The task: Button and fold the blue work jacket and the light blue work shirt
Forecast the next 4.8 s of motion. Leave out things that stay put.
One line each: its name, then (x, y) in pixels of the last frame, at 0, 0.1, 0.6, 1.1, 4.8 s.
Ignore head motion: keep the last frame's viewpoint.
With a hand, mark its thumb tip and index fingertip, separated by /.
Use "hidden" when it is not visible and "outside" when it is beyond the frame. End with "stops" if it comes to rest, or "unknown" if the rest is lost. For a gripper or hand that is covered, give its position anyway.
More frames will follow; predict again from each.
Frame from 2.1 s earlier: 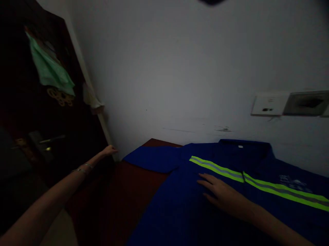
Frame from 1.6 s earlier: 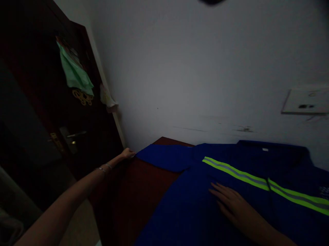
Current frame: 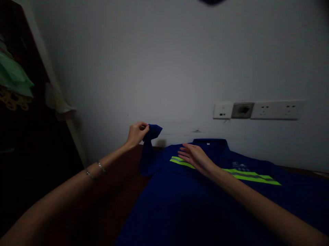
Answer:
left hand: (149, 126)/(149, 127) (160, 132)/(160, 133) (189, 175)/(191, 175) (175, 155)/(175, 156) (168, 153)/(167, 153)
right hand: (183, 144)/(182, 144) (184, 143)/(183, 145) (190, 161)/(192, 155) (193, 169)/(191, 157) unknown

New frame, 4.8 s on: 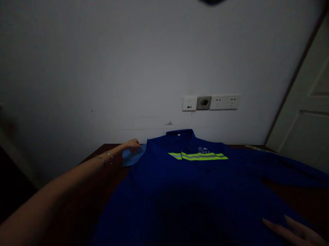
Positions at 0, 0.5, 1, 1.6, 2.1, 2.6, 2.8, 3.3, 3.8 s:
left hand: (142, 149)/(141, 149) (130, 172)/(134, 167) (132, 169)/(134, 166) (130, 171)/(133, 169) (130, 172)/(134, 169) (133, 172)/(135, 174) (133, 171)/(136, 173) (131, 174)/(134, 174) (159, 159)/(158, 152)

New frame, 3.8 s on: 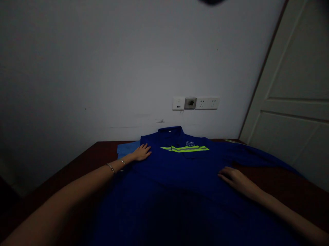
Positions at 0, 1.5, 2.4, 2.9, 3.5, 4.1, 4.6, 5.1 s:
dark blue work jacket with reflective stripe: (174, 183) (174, 183) (172, 174) (174, 175) (176, 174) (181, 180) (176, 184) (170, 182)
left hand: (151, 153)/(151, 148) (201, 150)/(199, 146) (211, 159)/(210, 154) (211, 160)/(210, 154) unknown
right hand: (219, 175)/(219, 178) (238, 190)/(227, 179) (282, 162)/(277, 162) (271, 139)/(265, 140) (236, 121)/(235, 123) (236, 115)/(232, 122) (221, 140)/(220, 141) unknown

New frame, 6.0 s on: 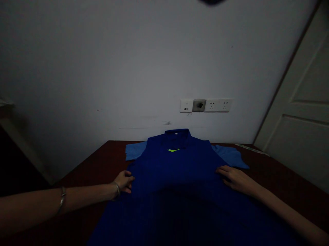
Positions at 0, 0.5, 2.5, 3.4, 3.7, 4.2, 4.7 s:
left hand: (134, 176)/(133, 174) (134, 186)/(137, 182) (142, 222)/(144, 209) (135, 224)/(134, 217) (159, 182)/(153, 188) (190, 185)/(183, 167) (184, 187)/(179, 171)
right hand: (226, 178)/(215, 173) (238, 175)/(227, 171) unknown

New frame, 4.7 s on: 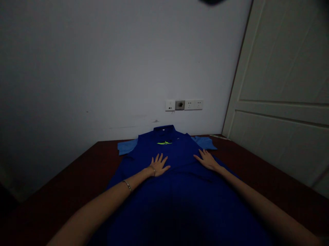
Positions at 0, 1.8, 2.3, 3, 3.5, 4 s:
dark blue work jacket with reflective stripe: (169, 181) (172, 168) (171, 150) (167, 159) (166, 157) (168, 152)
left hand: (170, 166)/(167, 157) (115, 152)/(122, 149) (129, 124)/(129, 122) (132, 138)/(132, 140) (134, 139)/(135, 139) (132, 143)/(127, 149)
right hand: (195, 157)/(200, 150) (261, 173)/(248, 167) (203, 122)/(203, 123) (194, 133)/(194, 134) (192, 135)/(193, 136) unknown

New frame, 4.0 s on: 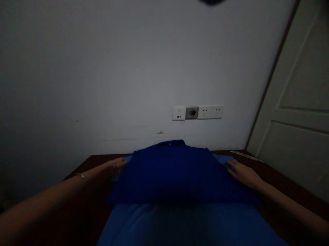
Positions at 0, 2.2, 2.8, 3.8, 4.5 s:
dark blue work jacket with reflective stripe: (176, 175) (174, 182) (173, 184) stops
left hand: (130, 161)/(124, 170) (134, 163)/(135, 159) (162, 146)/(160, 145) (144, 161)/(144, 157) (143, 159)/(145, 155)

